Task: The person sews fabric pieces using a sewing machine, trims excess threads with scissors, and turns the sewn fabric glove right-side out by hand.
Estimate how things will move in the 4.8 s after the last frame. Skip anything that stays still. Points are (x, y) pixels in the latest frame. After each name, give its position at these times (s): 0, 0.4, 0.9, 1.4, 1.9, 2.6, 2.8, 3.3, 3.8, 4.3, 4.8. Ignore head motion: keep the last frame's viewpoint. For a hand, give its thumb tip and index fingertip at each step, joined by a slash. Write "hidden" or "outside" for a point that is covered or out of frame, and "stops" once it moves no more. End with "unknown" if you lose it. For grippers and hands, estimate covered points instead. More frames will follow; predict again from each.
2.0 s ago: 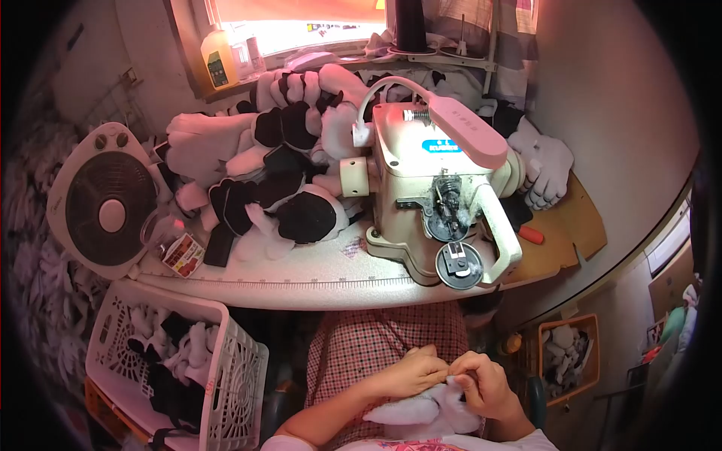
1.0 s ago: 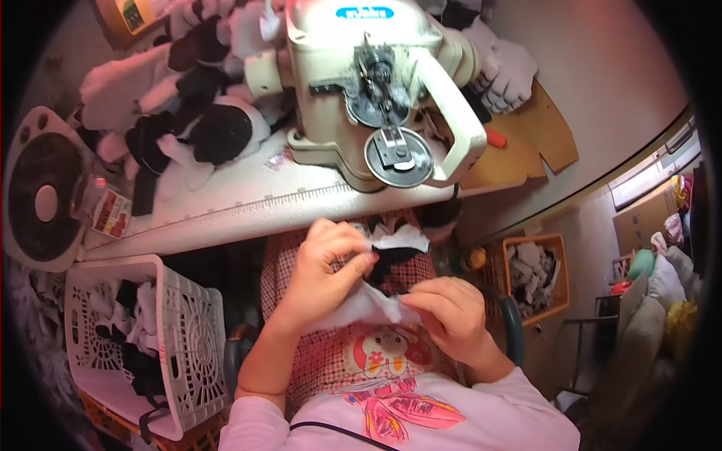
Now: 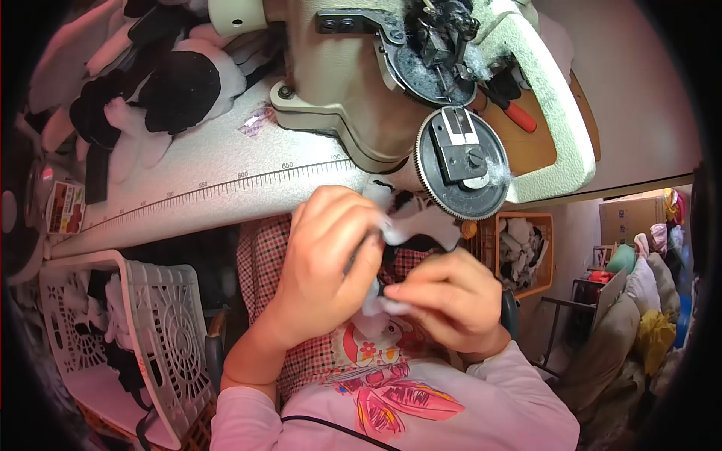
white and black plush fabric piece: (389, 271) (391, 305) (387, 304) (395, 311) (407, 308) (384, 185) (378, 171) (388, 182) (386, 192) (368, 232) (365, 176)
left hand: (376, 238)/(376, 226) (387, 267)/(390, 252) (378, 259)/(378, 246) (382, 281)/(382, 266) (390, 280)/(381, 269) (368, 153)/(381, 111) (363, 126)/(380, 91) (377, 113)/(377, 104) (385, 115)/(389, 102) (347, 130)/(340, 105) (340, 181)/(367, 134)
right hand: (397, 307)/(393, 286) (405, 276)/(409, 251) (401, 277)/(408, 253) (401, 274)/(400, 247) (409, 259)/(406, 230) (416, 150)/(421, 130) (397, 148)/(401, 127) (422, 135)/(408, 121) (435, 140)/(401, 124) (449, 154)/(440, 124) (356, 216)/(382, 167)

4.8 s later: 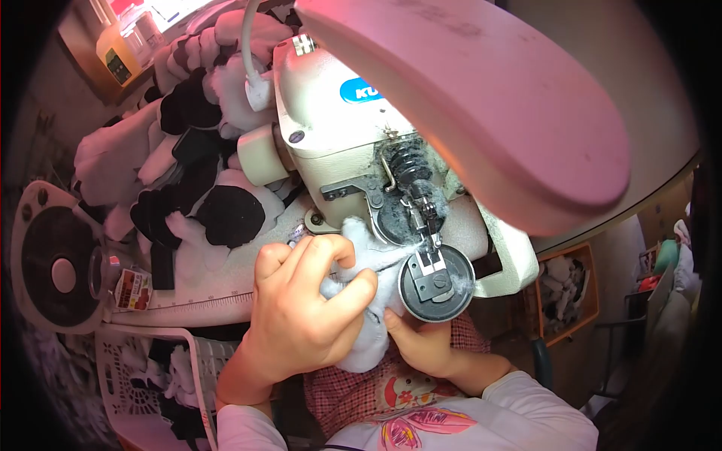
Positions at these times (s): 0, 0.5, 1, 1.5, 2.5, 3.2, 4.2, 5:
white and black plush fabric piece: (375, 291) (376, 286) (382, 285) (382, 285) (383, 287) (383, 284) (369, 273) (371, 261)
left hand: (354, 303)/(365, 276) (356, 303)/(365, 271) (349, 295)/(369, 272) (359, 300)/(371, 273) (365, 300)/(379, 267) (364, 285)/(358, 271) (336, 293)/(343, 269) (367, 273)/(382, 263)
right hand: (376, 313)/(391, 276) (373, 312)/(381, 283) (375, 309)/(386, 274) (374, 311)/(382, 280) (369, 315)/(378, 283) (364, 315)/(377, 282) (391, 357)/(398, 327) (401, 385)/(404, 362)

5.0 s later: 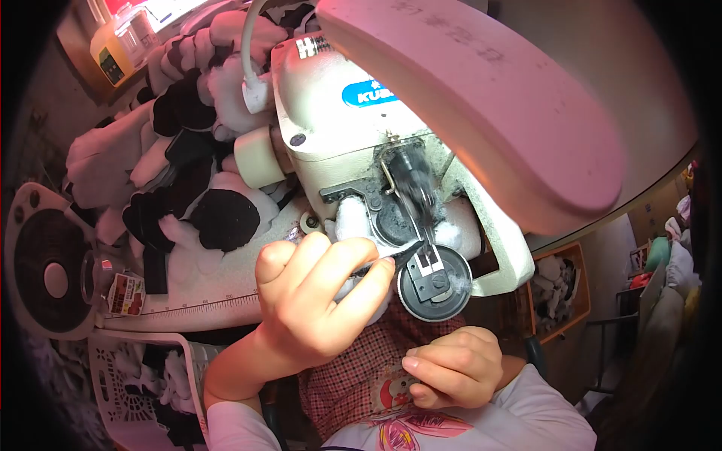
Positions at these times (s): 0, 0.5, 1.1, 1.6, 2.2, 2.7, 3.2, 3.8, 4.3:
white and black plush fabric piece: (372, 262) (377, 260) (382, 269) (374, 269) (387, 269) (376, 302) hidden hidden (429, 334)
left hand: (368, 274)/(384, 264) (360, 290)/(368, 269) (362, 280)/(372, 266) (351, 277)/(348, 265) (372, 274)/(374, 267) (385, 272)/(375, 268) (389, 268)/(396, 259) (391, 258)/(401, 256) (392, 322)/(400, 305)
right hand: (404, 384)/(407, 360) (406, 372)/(407, 352) (403, 363)/(405, 345) (399, 361)/(399, 345) (403, 360)/(403, 342) (395, 329)/(405, 299) (395, 329)/(409, 306) (471, 227)/(467, 188) (428, 316)/(433, 295)

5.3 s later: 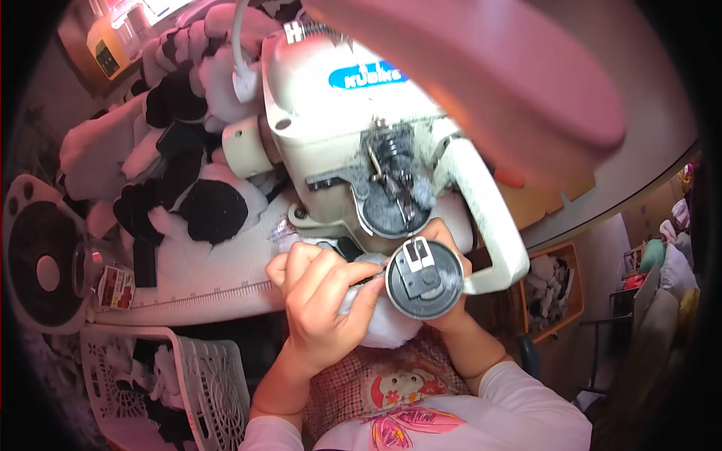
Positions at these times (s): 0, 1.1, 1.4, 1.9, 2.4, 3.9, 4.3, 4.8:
white and black plush fabric piece: (381, 310) hidden hidden hidden (402, 352) (396, 364) (403, 374) (389, 372)
left hand: (383, 284)/(375, 274) (365, 251)/(362, 245) (362, 252)/(359, 246) (378, 259)/(375, 251) (375, 321)/(372, 314) (339, 323)/(346, 328) (394, 358)/(382, 330) (357, 328)/(353, 323)
right hand: (386, 280)/(394, 251) (388, 243)/(392, 237) (397, 243)/(401, 239) (396, 267)/(401, 258) (400, 354)/(388, 309) (401, 339)/(407, 334) (397, 349)/(402, 340) (429, 364)/(407, 342)

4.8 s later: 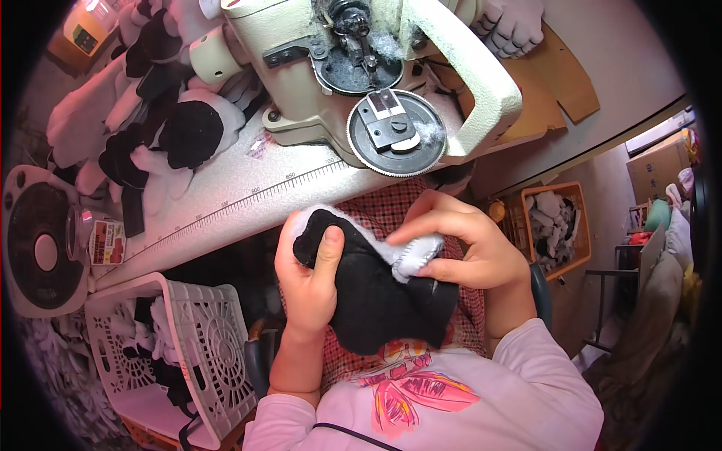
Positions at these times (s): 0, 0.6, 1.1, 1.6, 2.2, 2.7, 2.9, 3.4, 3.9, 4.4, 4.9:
white and black plush fabric piece: (375, 282) (376, 241) (383, 245) (401, 258) (385, 248) (382, 259) (379, 254) (360, 240) (366, 243) (374, 246) (376, 249)
red and black thread snips on a cord: hidden hidden hidden hidden hidden hidden hidden (464, 215) (524, 243) (417, 270) (426, 270)
left hand: (333, 225)/(331, 221) (396, 271)/(381, 251) (392, 285)/(389, 248) (387, 293)/(391, 239) (380, 259)/(372, 263) (368, 253)/(367, 251) (361, 251)/(361, 246) (366, 266)/(356, 259) (373, 266)/(360, 263) (383, 274)/(370, 272) (383, 276)/(373, 275)
right hand: (424, 272)/(395, 241) (414, 251)/(400, 215) (404, 254)/(413, 229) (411, 280)/(435, 242) (495, 214)/(498, 214) (500, 170)/(482, 181) (468, 167)/(452, 160) (465, 206)/(455, 210) (546, 250)/(493, 225) (428, 294)/(407, 296) (441, 285)/(413, 296)

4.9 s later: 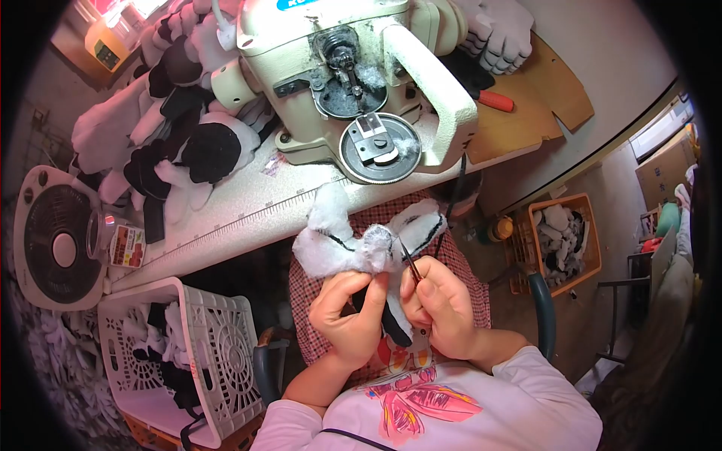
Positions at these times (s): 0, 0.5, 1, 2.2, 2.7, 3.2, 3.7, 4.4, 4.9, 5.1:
white and black plush fabric piece: (372, 254) (381, 257) (376, 252) (363, 241) (360, 241) (339, 236) (373, 226) (339, 166) (336, 139) (334, 139)
red and black thread snips on a cord: (412, 267) (442, 276) (454, 316) (643, 259) (650, 282) (587, 214) hidden hidden hidden hidden
left hand: (379, 278)/(370, 277) (370, 265)/(365, 260) (339, 255)/(349, 242) (328, 250)/(328, 242) (359, 249)/(319, 229) (350, 256)/(335, 230) (389, 248)/(375, 222) (327, 164)/(320, 150) (321, 132)/(316, 121) (313, 138)/(307, 128)
right hand: (424, 280)/(403, 292) (413, 288)/(416, 262) (409, 316)/(409, 297) (655, 255)/(646, 252) (663, 288)/(651, 287) (572, 199)/(579, 187) (406, 233)/(400, 212) (380, 149)/(380, 138) (391, 112)/(392, 106) (385, 112)/(387, 110)

